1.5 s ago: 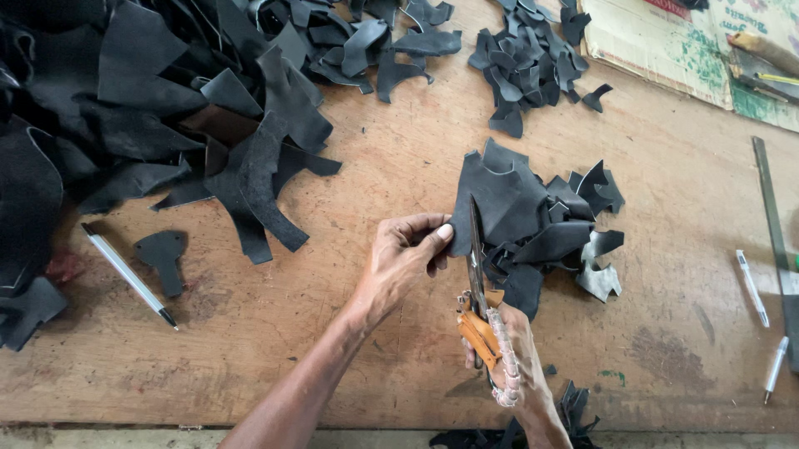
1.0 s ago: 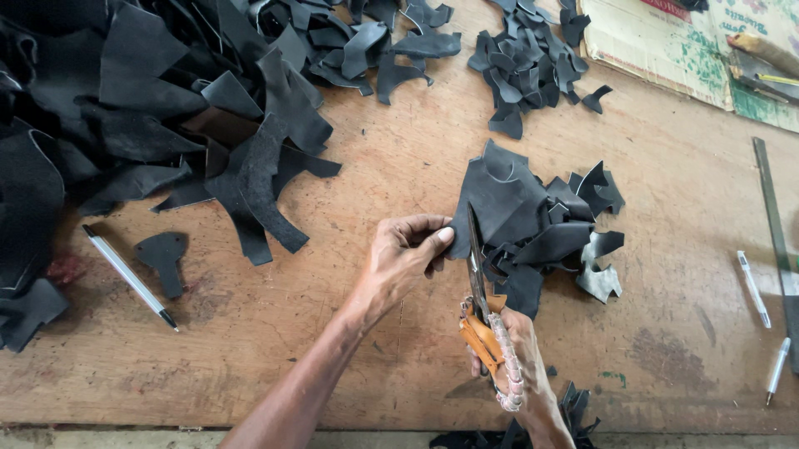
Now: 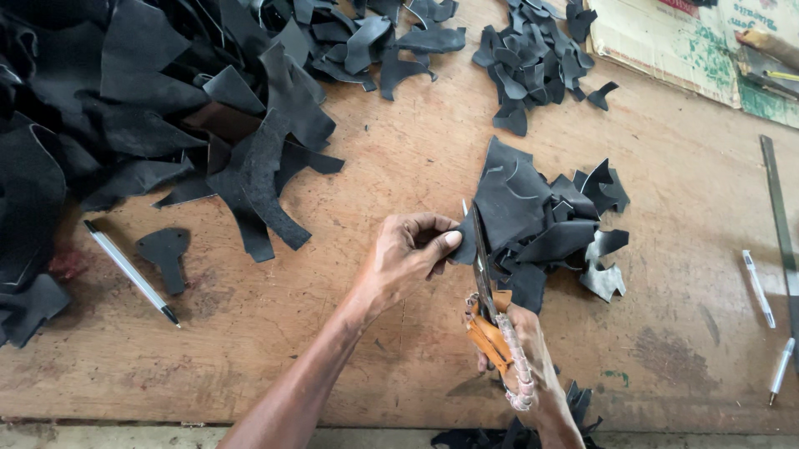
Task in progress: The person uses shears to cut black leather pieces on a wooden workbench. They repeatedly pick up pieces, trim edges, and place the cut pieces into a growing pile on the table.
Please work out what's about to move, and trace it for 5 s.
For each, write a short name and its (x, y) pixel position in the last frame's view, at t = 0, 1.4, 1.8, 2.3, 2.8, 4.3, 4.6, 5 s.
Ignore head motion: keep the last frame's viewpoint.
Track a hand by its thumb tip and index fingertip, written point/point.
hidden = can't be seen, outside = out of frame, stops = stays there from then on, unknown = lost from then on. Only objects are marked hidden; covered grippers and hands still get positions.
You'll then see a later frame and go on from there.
small black leather piece: (467, 239) (454, 254) (456, 254) (463, 252) (461, 259) (472, 251) (470, 249) (465, 250)
large black leather piece: (512, 196) (506, 210) (511, 212) (509, 202) stops
left hand: (455, 238)/(461, 234) (449, 238)/(446, 239) (452, 238)/(450, 241) (454, 243)/(454, 246) (458, 244)/(455, 247) (462, 251)/(466, 255) stops
right hand: (485, 323)/(475, 320) (474, 310)/(458, 321) (483, 314)/(459, 317) (477, 320)/(460, 322) (476, 318)/(459, 327) (497, 322)/(470, 321) (485, 319)/(465, 319) (480, 321)/(467, 319)

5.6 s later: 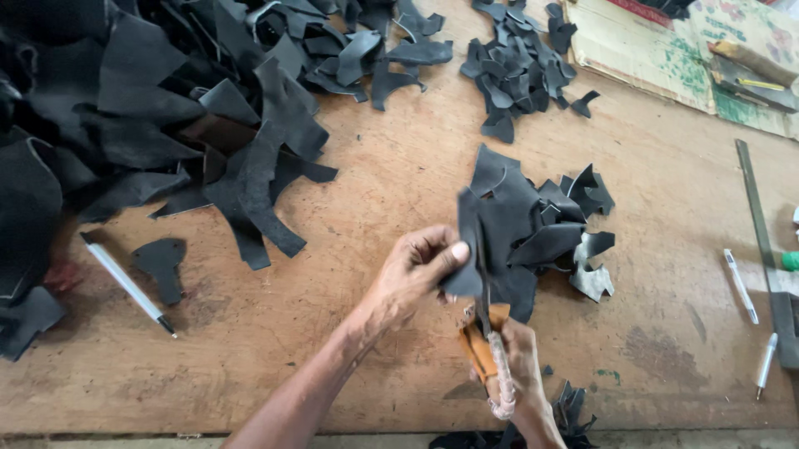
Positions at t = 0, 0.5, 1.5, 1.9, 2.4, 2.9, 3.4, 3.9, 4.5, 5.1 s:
shears with orange wrapped handles: (484, 319) (491, 323) (493, 323) (496, 314) (502, 311) (536, 314) (562, 319) (543, 323) (518, 333) (502, 318)
small black leather piece: (467, 259) (471, 250) (487, 264) (452, 250) (455, 237) (479, 250) (479, 250) (492, 236) (466, 203) (458, 231)
left hand: (464, 251)/(465, 264) (465, 242)/(461, 243) (466, 252)/(468, 250) (440, 211)/(461, 225) (397, 179)/(456, 207) (456, 259)/(467, 248) (507, 206)/(498, 177) (461, 238)/(454, 212) (448, 223)/(434, 190) (459, 235)/(461, 224)
right hand: (490, 319)/(470, 323) (483, 329)/(467, 324) (511, 336)/(480, 334) (503, 327)/(482, 333) (520, 327)/(481, 333) (556, 323)/(512, 319) (556, 326)/(534, 322) (565, 331)/(515, 327) (522, 331)/(508, 327) (490, 332)/(484, 327)

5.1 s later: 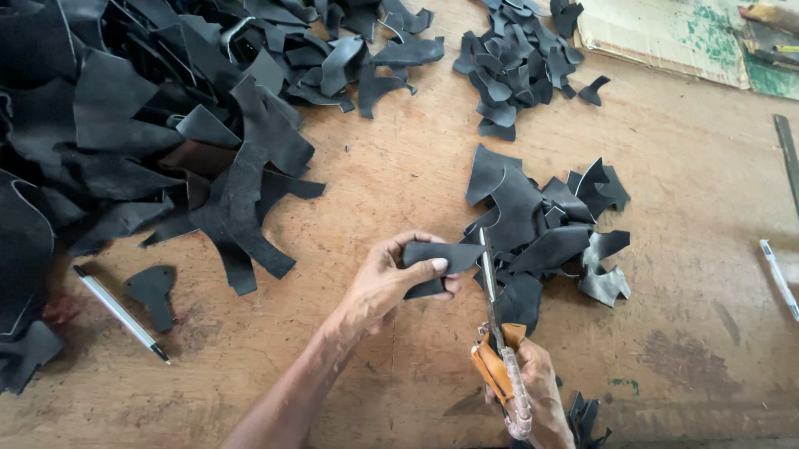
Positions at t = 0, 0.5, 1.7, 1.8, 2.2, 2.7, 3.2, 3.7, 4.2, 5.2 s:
shears with orange wrapped handles: (497, 334) (489, 331) (479, 327) (477, 326) (477, 326) (486, 330) (491, 330) (498, 331) (491, 331) (470, 330)
small black leather piece: (439, 259) (429, 263) (424, 270) (423, 269) (423, 270) (424, 272) (423, 268) (417, 242) stops
left hand: (443, 262)/(446, 248) (437, 262)/(449, 256) (438, 267)/(447, 266) (436, 264)/(445, 264) (437, 265)/(446, 263) (439, 269)/(451, 263) (435, 276)/(438, 257) (423, 252)/(425, 232) (427, 262)/(421, 222) (425, 255)/(421, 229)
right hand: (484, 349)/(480, 343) (479, 338)/(479, 348) (477, 335)/(469, 343) (479, 339)/(464, 334) (470, 339)/(464, 339) (474, 343)/(475, 347) (483, 349)/(478, 342) (494, 348)/(487, 339) (485, 349)/(481, 343) (469, 347)/(460, 348)

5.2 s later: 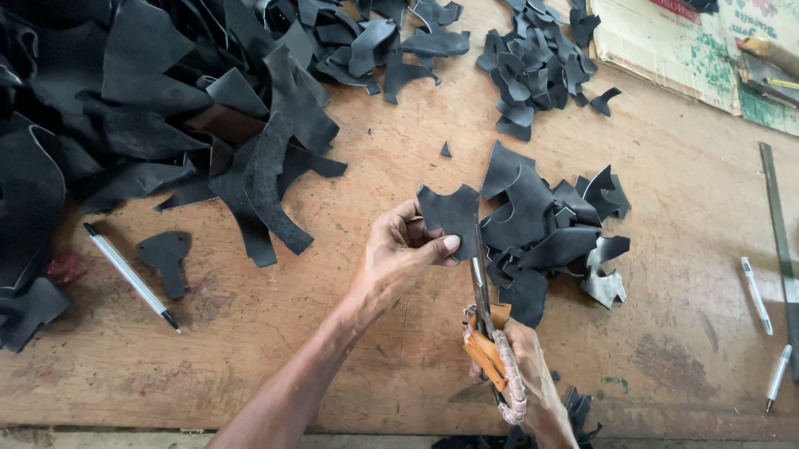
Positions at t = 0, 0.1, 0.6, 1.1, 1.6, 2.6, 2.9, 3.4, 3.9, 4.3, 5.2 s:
small black leather piece: (451, 218) (451, 219) (450, 221) (449, 223) (449, 226) (466, 241) (466, 240) (466, 242) (468, 240) (470, 241) (469, 246)
left hand: (454, 239)/(450, 213) (454, 238)/(451, 213) (451, 237)/(452, 219) (450, 238)/(450, 220) (448, 238)/(446, 217) (461, 239)/(467, 236) (460, 238)/(467, 237) (458, 239)/(466, 237) (458, 239)/(466, 236) (461, 242)/(471, 242) (462, 237)/(468, 229)
right hand: (484, 334)/(473, 336) (484, 335)/(475, 338) (478, 332)/(469, 334) (482, 332)/(471, 339) (479, 339)/(465, 340) (492, 316)/(471, 318) (485, 320)/(471, 322) (483, 318)/(469, 329) (483, 319)/(467, 314) (479, 315)/(463, 318) (475, 307)/(456, 306)

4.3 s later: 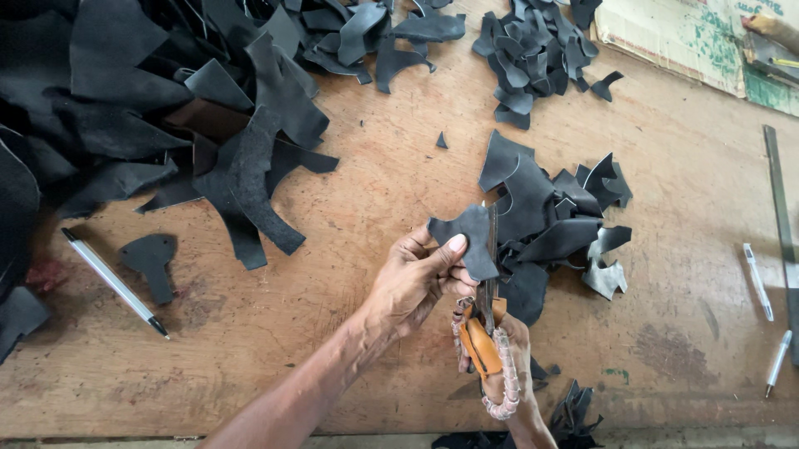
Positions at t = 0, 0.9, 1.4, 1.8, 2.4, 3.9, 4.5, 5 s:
small black leather piece: (467, 239) (466, 245) (466, 250) (465, 255) (471, 261) (466, 242) (461, 231) (460, 230)
left hand: (458, 241)/(469, 240) (458, 235)/(465, 227) (460, 238)/(471, 230) (461, 240)/(471, 233) (471, 250)/(478, 243) (472, 265)/(471, 254) (463, 242)/(467, 244) (463, 240)/(466, 244)
right hand: (477, 313)/(460, 316) (473, 306)/(454, 305) (474, 315)/(461, 314) (478, 328)/(468, 329) (472, 323)/(468, 320) (488, 323)/(466, 316) (476, 332)/(466, 327) (475, 329)/(465, 315)

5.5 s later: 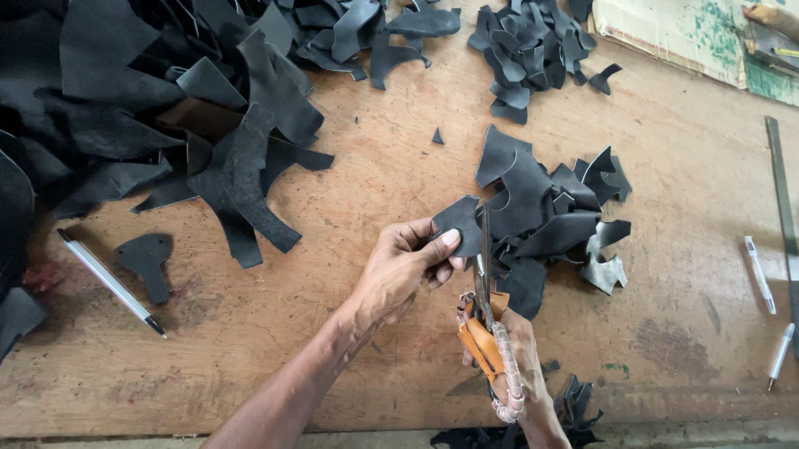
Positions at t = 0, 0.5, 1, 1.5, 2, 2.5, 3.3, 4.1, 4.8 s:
shears with orange wrapped handles: (484, 309) (486, 311) (487, 313) (482, 302) (487, 308) (491, 320) (494, 330) (486, 315) (488, 308)
small black leather piece: (457, 226) (457, 227) (459, 229) (458, 229) (459, 234) (462, 245) (465, 269) (462, 229) (465, 234)
left hand: (454, 234)/(460, 247) (455, 235)/(458, 246) (457, 236)/(459, 244) (460, 235)/(466, 241) (456, 227)/(461, 243) (459, 232)/(461, 253) (467, 257)/(470, 272) (460, 242)/(464, 237) (461, 248)/(468, 242)
right hand: (478, 312)/(462, 312) (477, 321)/(467, 318) (477, 322)/(467, 319) (474, 311)/(462, 306) (477, 318)/(467, 316) (485, 330)/(473, 331) (484, 349)/(476, 341) (472, 331)/(465, 325) (470, 333)/(465, 318)

